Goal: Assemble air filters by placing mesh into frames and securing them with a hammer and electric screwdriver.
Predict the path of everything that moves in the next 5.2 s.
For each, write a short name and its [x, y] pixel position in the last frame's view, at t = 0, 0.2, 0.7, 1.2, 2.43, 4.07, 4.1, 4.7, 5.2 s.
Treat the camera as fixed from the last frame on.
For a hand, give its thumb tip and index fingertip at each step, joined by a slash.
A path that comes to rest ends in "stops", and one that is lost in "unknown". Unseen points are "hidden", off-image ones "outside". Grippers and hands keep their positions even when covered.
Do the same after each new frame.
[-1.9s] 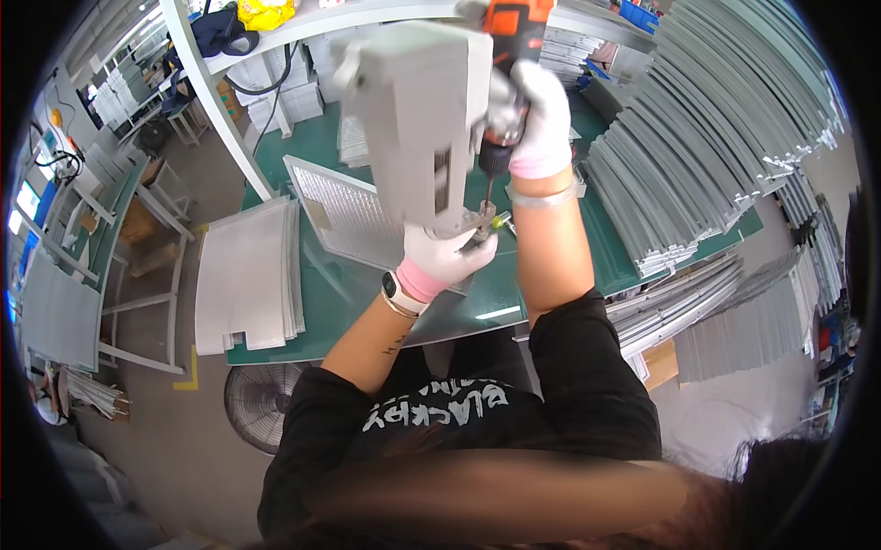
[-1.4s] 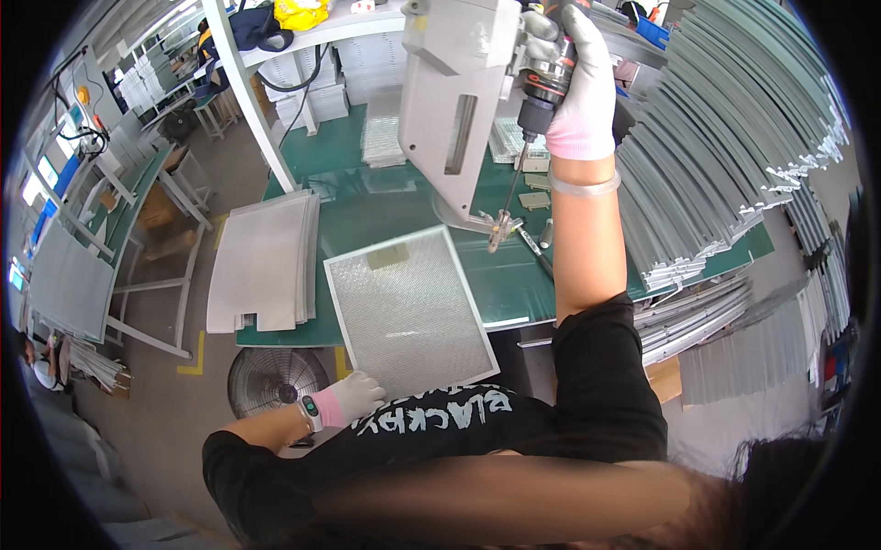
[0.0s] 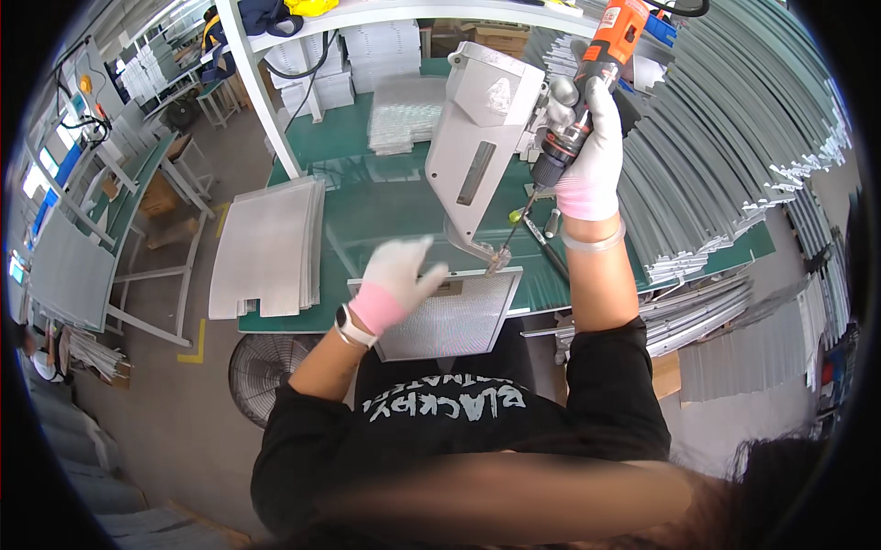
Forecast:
orange electric screwdriver with gray screw feeder: [573, 121] [558, 121] [522, 181] [514, 184] [577, 63] hidden hidden [611, 37] [611, 37]
framed mesh air filter: [443, 313] [437, 314] [442, 326] [437, 324] [418, 305] [616, 406] [616, 403] [621, 378] [621, 378]
fine gray notched mesh sheet: [260, 250] [260, 250] [260, 250] [260, 250] [260, 250] [199, 195] [194, 192] [417, 246] [410, 235]
left hand: [436, 261]/[432, 237] [439, 295]/[420, 291] [448, 325]/[447, 303] [447, 325]/[448, 304] [431, 250]/[414, 246] [168, 234]/[182, 235] [154, 236]/[167, 232] [454, 290]/[439, 277] [391, 116]/[358, 109]
right hand: [595, 84]/[575, 58] [580, 82]/[564, 64] [519, 153]/[513, 105] [506, 168]/[498, 116] [575, 23]/outside [632, 447]/[624, 451] [630, 442]/[623, 447] [554, 321]/[560, 305] [446, 275]/[443, 246]

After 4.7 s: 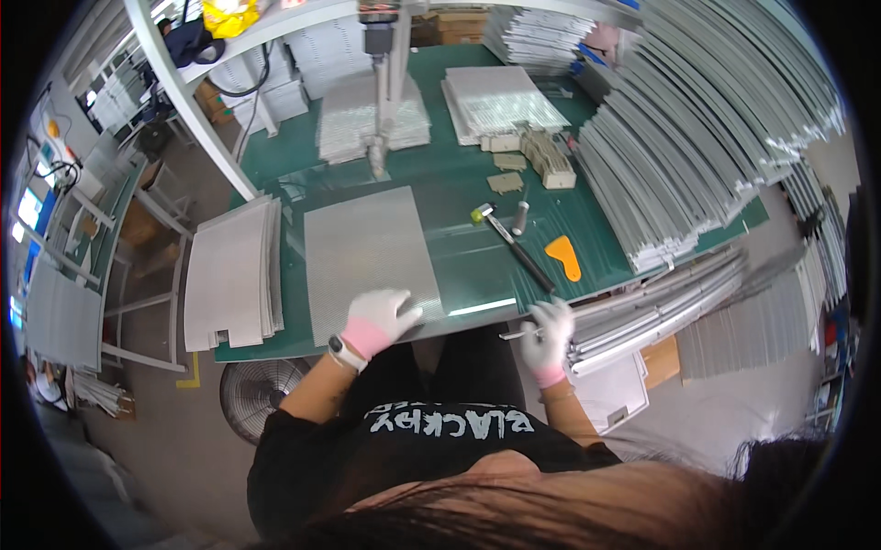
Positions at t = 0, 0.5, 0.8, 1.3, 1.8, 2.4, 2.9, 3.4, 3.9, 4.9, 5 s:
fine gray notched mesh sheet: [370, 264] [365, 251] [358, 252] [358, 252] [359, 255] [356, 251] [373, 249] [373, 249] hidden hidden hidden
open silver notched mesh sheet: [369, 110] [373, 110] [363, 105] [361, 234] [358, 253] [355, 249] [374, 248] [374, 248] hidden hidden hidden
shiny silver notched mesh sheet: [502, 99] [502, 99] [502, 99] [502, 99] [502, 99] [502, 99] [494, 101] [414, 166] [391, 245] [394, 256] [399, 277]
left hand: [416, 305]/[402, 291] [343, 122]/[310, 119] [323, 82]/[313, 72] [314, 284]/[303, 264] [332, 292]/[306, 275] [334, 297]/[307, 283] [350, 308]/[337, 279] [376, 271]/[375, 246] [348, 290]/[316, 262] [362, 305]/[355, 262] [367, 324]/[361, 284]
right hand: [531, 325]/[536, 308] [410, 287]/[405, 256] [412, 282]/[407, 253] [449, 246]/[453, 215] [422, 268]/[433, 229] [420, 271]/[426, 243] [474, 141]/[486, 126] [430, 227]/[455, 172] [451, 278]/[466, 232] [490, 190]/[510, 183] [498, 187]/[523, 171]

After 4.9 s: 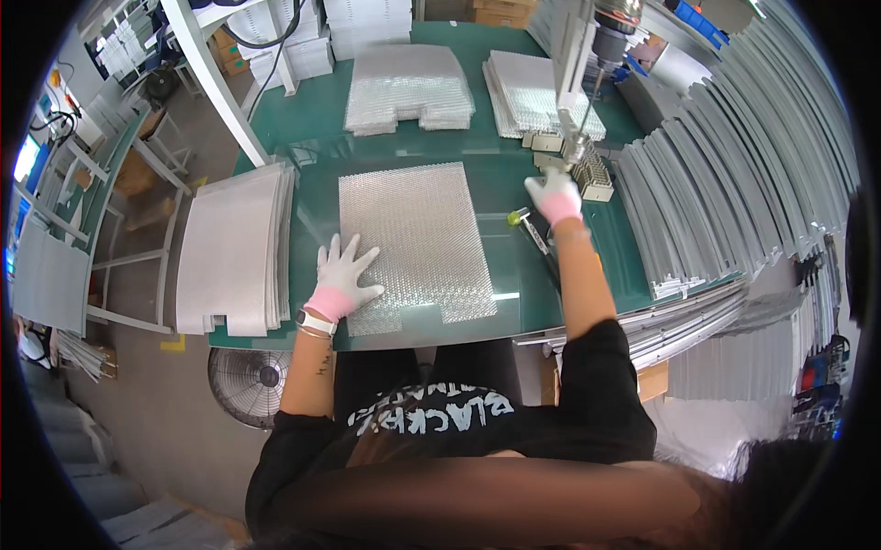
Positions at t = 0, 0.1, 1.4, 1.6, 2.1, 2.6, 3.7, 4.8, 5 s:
shiny silver notched mesh sheet: [414, 245] [417, 268] [420, 271] [420, 271] [420, 271] [420, 271] [426, 304] [430, 257] [430, 257]
beige plastic latch: [539, 185] [539, 185] [433, 356] [432, 356] [423, 362] [429, 358] [462, 371] [429, 307] [429, 307]
aluminum frame strip: hidden hidden hidden hidden hidden hidden hidden [514, 365] [452, 373]
left hand: [376, 295]/[373, 249] [380, 316]/[377, 273] [399, 348]/[413, 350] [403, 352]/[416, 353] [414, 356]/[421, 361] [418, 395]/[422, 394] [455, 354]/[466, 322] [465, 357]/[473, 358] [271, 340]/[332, 333]
right hand: [523, 189]/[542, 184] [529, 186]/[555, 172] [444, 356]/[435, 351] [440, 355]/[434, 354] [459, 343]/[449, 349] [446, 353]/[433, 357] [470, 347]/[466, 347] [432, 419]/[420, 403] [562, 358]/[542, 351]

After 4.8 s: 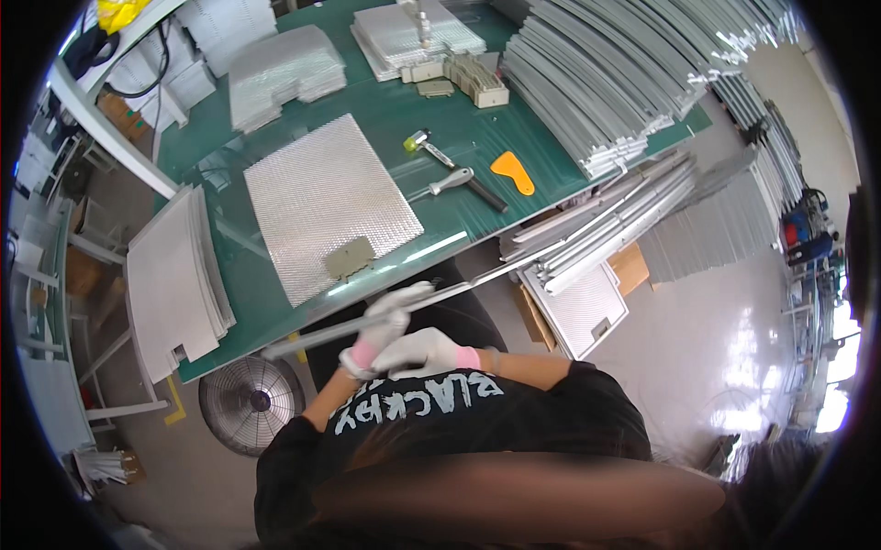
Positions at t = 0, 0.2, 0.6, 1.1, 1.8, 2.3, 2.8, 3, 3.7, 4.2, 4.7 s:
shiny silver notched mesh sheet: [330, 206] [330, 206] [330, 206] [330, 206] [302, 197] [305, 189] [303, 184] [311, 195] [302, 184] [187, 157] [213, 20]
beige plastic latch: [350, 257] [350, 257] [350, 257] [350, 257] [310, 251] [312, 242] [317, 236] [330, 244] [342, 246] [283, 306] [257, 178]
aluminum frame strip: [461, 289] [397, 316] [416, 370] [432, 391] [441, 375] [429, 382] [415, 380] [428, 377] [425, 400] [380, 391] [324, 301]
left hand: [408, 297]/[421, 298] [211, 342]/[264, 316] [293, 345]/[333, 351] [357, 348]/[324, 327] [367, 218]/[369, 214] [369, 207]/[371, 203] [372, 200]/[379, 198] [382, 224]/[398, 219] [277, 283]/[261, 256] [201, 342]/[191, 306] [190, 223]/[184, 217]
right hand: [397, 372]/[376, 359] [515, 269]/[491, 268] [572, 150]/[552, 158] [425, 168]/[422, 170] [435, 242]/[425, 216] [415, 243]/[402, 218] [408, 242]/[399, 211] [384, 202]/[384, 198] [411, 199]/[414, 199] [390, 183]/[404, 195] [370, 123]/[397, 133]

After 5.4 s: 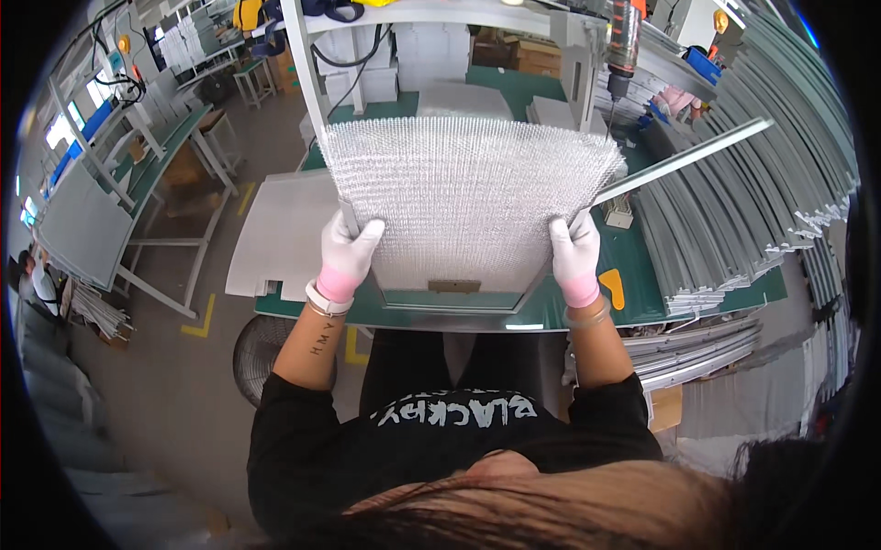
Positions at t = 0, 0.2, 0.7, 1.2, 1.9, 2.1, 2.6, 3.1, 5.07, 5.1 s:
shiny silver notched mesh sheet: [465, 206] [456, 243] [456, 250] [460, 384] [461, 252] [468, 280] [468, 372] [467, 372] [448, 221] [447, 223]
beige plastic latch: [454, 286] [448, 302] [448, 301] [460, 315] [453, 310] [451, 309] [445, 305] [445, 305] [446, 289] [444, 289]
aluminum frame strip: [452, 308] [448, 309] [448, 306] [455, 307] [462, 268] [459, 265] [448, 296] stops
left hand: [377, 225]/[375, 204] [380, 262]/[378, 244] [359, 231]/[366, 212] [437, 356]/[457, 326] [348, 259]/[349, 253] [373, 303]/[368, 303] [397, 345]/[421, 320] [395, 347]/[424, 321] [394, 296]/[360, 258] [388, 297]/[365, 258]
right hand: [552, 219]/[550, 207] [536, 251]/[534, 239] [570, 212]/[563, 206] [574, 416]/[575, 401] [572, 240]/[564, 240] [584, 276]/[572, 272] [592, 383]/[579, 368] [592, 371]/[577, 363] [545, 172]/[555, 195] [546, 174]/[555, 197]

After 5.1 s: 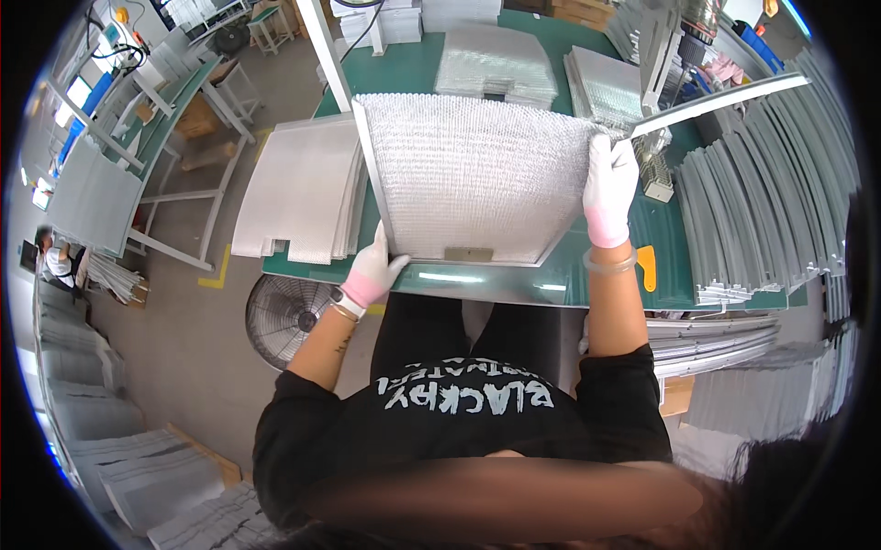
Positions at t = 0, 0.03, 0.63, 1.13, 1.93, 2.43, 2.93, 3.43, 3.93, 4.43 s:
shiny silver notched mesh sheet: [476, 179] [475, 181] [476, 200] [471, 211] [459, 207] [454, 204] [459, 209] [466, 212] [473, 188] [459, 186]
beige plastic latch: [469, 254] [467, 255] [466, 250] [466, 260] [446, 268] [441, 269] [450, 271] [460, 271] hidden hidden
aluminum frame strip: [468, 263] [467, 265] [465, 257] [465, 268] [444, 276] [439, 277] [449, 279] [458, 278] [450, 221] [458, 236]
hammer with yellow-green tip: [610, 246] [610, 246] [610, 246] [610, 246] [610, 246] [610, 246] [610, 246] [610, 246] [604, 235] [738, 251]
left hand: [413, 254]/[378, 212] [407, 254]/[382, 212] [376, 176]/[374, 158] [381, 182]/[377, 171] [395, 148]/[351, 122] [366, 142]/[353, 119] [365, 151]/[352, 128] [353, 150]/[349, 130] [532, 157]/[564, 145] [580, 212]/[587, 173]
right hand: [592, 135]/[600, 163] [593, 138]/[601, 165] [603, 181]/[656, 153] [579, 186]/[556, 144] [522, 175]/[468, 137] [522, 173]/[463, 131] [519, 177]/[466, 138] [514, 184]/[464, 145] [605, 254]/[615, 237] [722, 297]/[747, 244]

